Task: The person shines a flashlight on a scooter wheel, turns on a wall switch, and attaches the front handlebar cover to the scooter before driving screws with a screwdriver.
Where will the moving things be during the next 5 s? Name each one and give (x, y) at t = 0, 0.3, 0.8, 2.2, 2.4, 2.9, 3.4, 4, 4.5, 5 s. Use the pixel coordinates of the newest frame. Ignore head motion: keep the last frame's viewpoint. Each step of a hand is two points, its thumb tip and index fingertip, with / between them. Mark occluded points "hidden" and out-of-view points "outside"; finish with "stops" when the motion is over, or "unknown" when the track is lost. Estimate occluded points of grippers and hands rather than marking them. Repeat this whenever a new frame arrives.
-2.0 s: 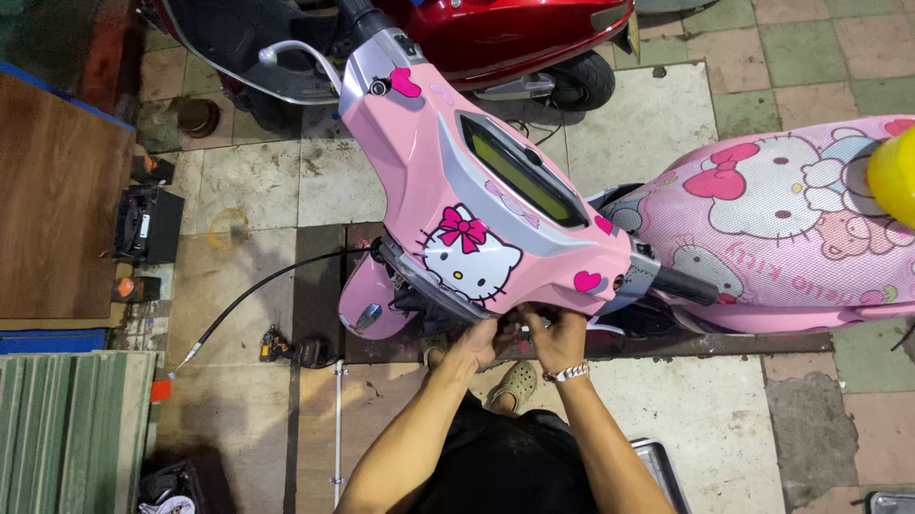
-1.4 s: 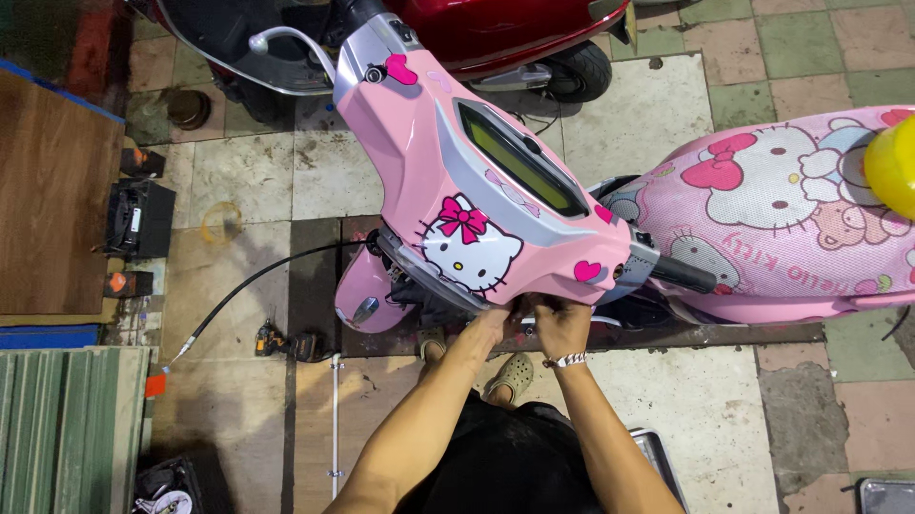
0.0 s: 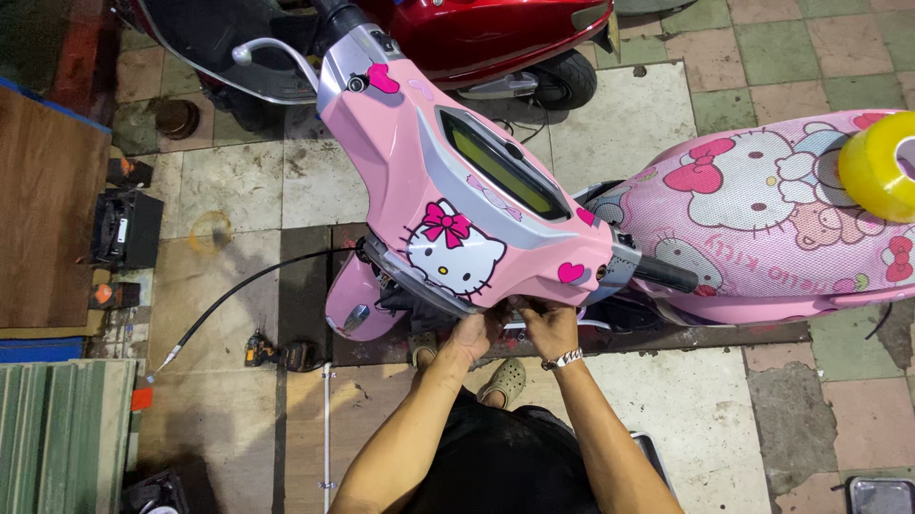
left hand: (492, 291)/(503, 288) (492, 289)/(505, 288) (494, 290)/(505, 288) (491, 290)/(506, 285) (491, 288)/(505, 285) (492, 290)/(507, 285) (490, 291)/(506, 287) (498, 290)/(508, 301) (519, 300)/(523, 285) (495, 309)/(490, 295)
right hand: (515, 300)/(517, 297) (517, 298)/(519, 297) (520, 302)/(521, 295) (521, 304)/(522, 300) (521, 306)/(522, 301) (521, 306)/(522, 300) (519, 306)/(520, 296) (513, 301)/(519, 294) (544, 305)/(548, 302) (530, 315)/(537, 313)

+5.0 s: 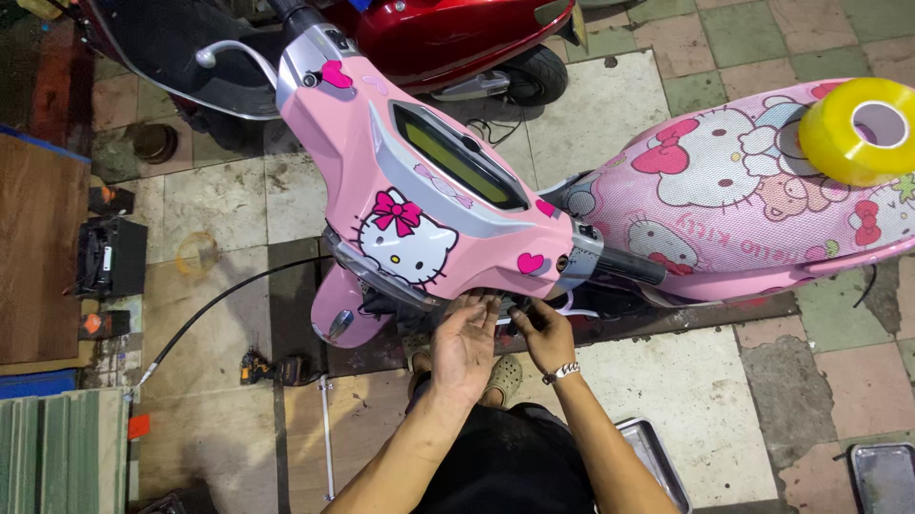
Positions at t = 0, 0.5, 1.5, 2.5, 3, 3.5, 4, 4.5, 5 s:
black-handled screwdriver: hidden (465, 288) (451, 137) (463, 138) (446, 142) (450, 135) (467, 132) (448, 132) (450, 125)
left hand: (475, 308)/(470, 295) (471, 286)/(466, 257) (451, 174)/(448, 149) (456, 176)/(458, 156) (438, 178)/(430, 148) (421, 166)/(435, 146) (436, 151)/(461, 151) (402, 153)/(426, 135) (428, 154)/(456, 154)
right hand: (514, 313)/(522, 310) (481, 266)/(490, 249) (440, 152)/(449, 104) (453, 153)/(466, 102) (436, 146)/(460, 104) (444, 142)/(464, 111) (440, 136)/(466, 106) stops

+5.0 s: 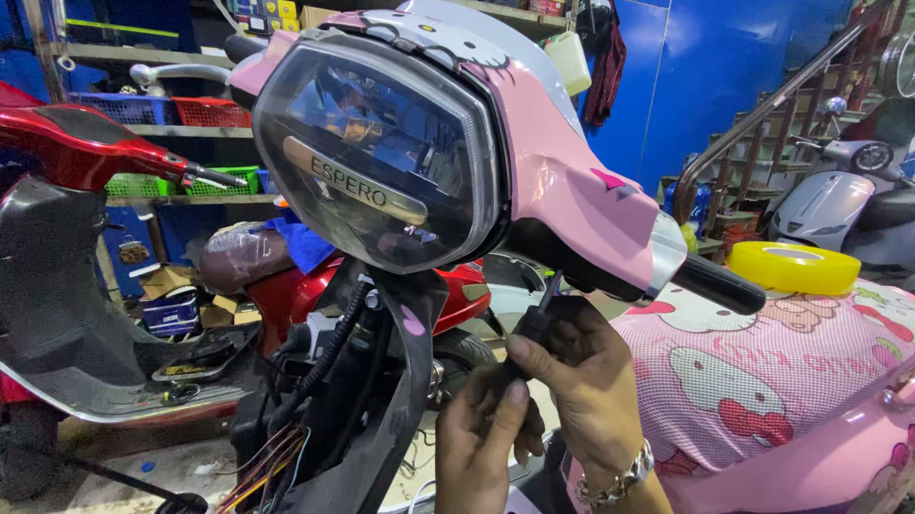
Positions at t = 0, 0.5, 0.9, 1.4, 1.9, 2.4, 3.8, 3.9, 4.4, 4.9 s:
black-handled screwdriver: (526, 340) (507, 384) (467, 475) (465, 506) (496, 419) (518, 337) (506, 279) (506, 276) stops
left hand: (505, 376)/(527, 383) (493, 430)/(511, 427) (465, 497)/(474, 513) outside (488, 451)/(500, 449) (511, 357)/(528, 353) (506, 295)/(512, 278) (507, 294)/(512, 278) (507, 294)/(507, 275) (506, 294)/(505, 274)
right hand: (517, 346)/(534, 315) (533, 337)/(533, 308) (532, 431)/(528, 444) (602, 417)/(594, 398) (653, 327)/(623, 309) (548, 297)/(549, 265) (530, 261)/(538, 235) stops

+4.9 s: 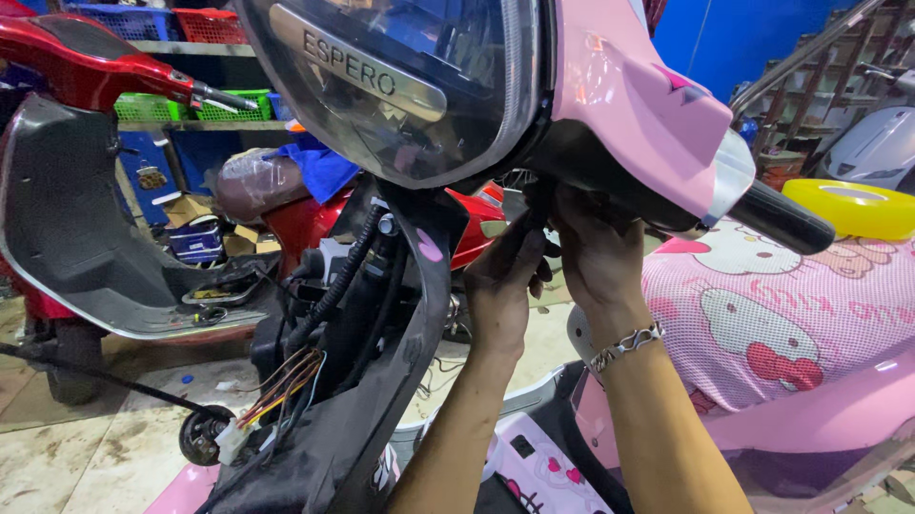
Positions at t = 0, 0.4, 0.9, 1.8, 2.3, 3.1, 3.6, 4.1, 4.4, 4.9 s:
black-handled screwdriver: (532, 214) (527, 213) (547, 219) (552, 226) (559, 224) (547, 234) (550, 233) (553, 237) (544, 234) (532, 233)
left hand: (537, 240)/(538, 215) (538, 232)/(522, 206) (548, 238)/(545, 217) (540, 247)/(546, 231) (550, 250)/(551, 232) (549, 251)/(542, 231) (531, 230)/(547, 253) (528, 231)/(543, 249) (517, 237)/(537, 247) (506, 221)/(536, 260)
right hand: (568, 197)/(577, 168) (560, 200)/(567, 171) (558, 224)/(554, 207) (557, 236)/(562, 216) (564, 238)/(568, 218) (561, 231)/(555, 212) (550, 217)/(556, 194) (548, 211)/(558, 197) (546, 219)/(567, 196) (546, 215)/(569, 187)

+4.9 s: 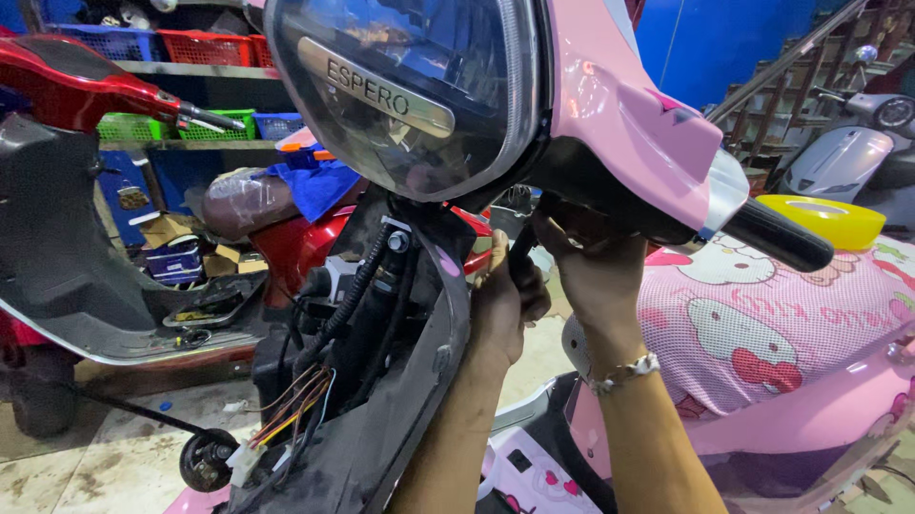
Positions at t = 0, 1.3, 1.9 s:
black-handled screwdriver: (525, 243) (545, 239) (538, 231)
left hand: (499, 231)/(529, 268) (528, 264)/(527, 256) (518, 241)/(526, 241)
right hand: (539, 225)/(560, 199) (533, 228)/(563, 231) (543, 217)/(554, 200)

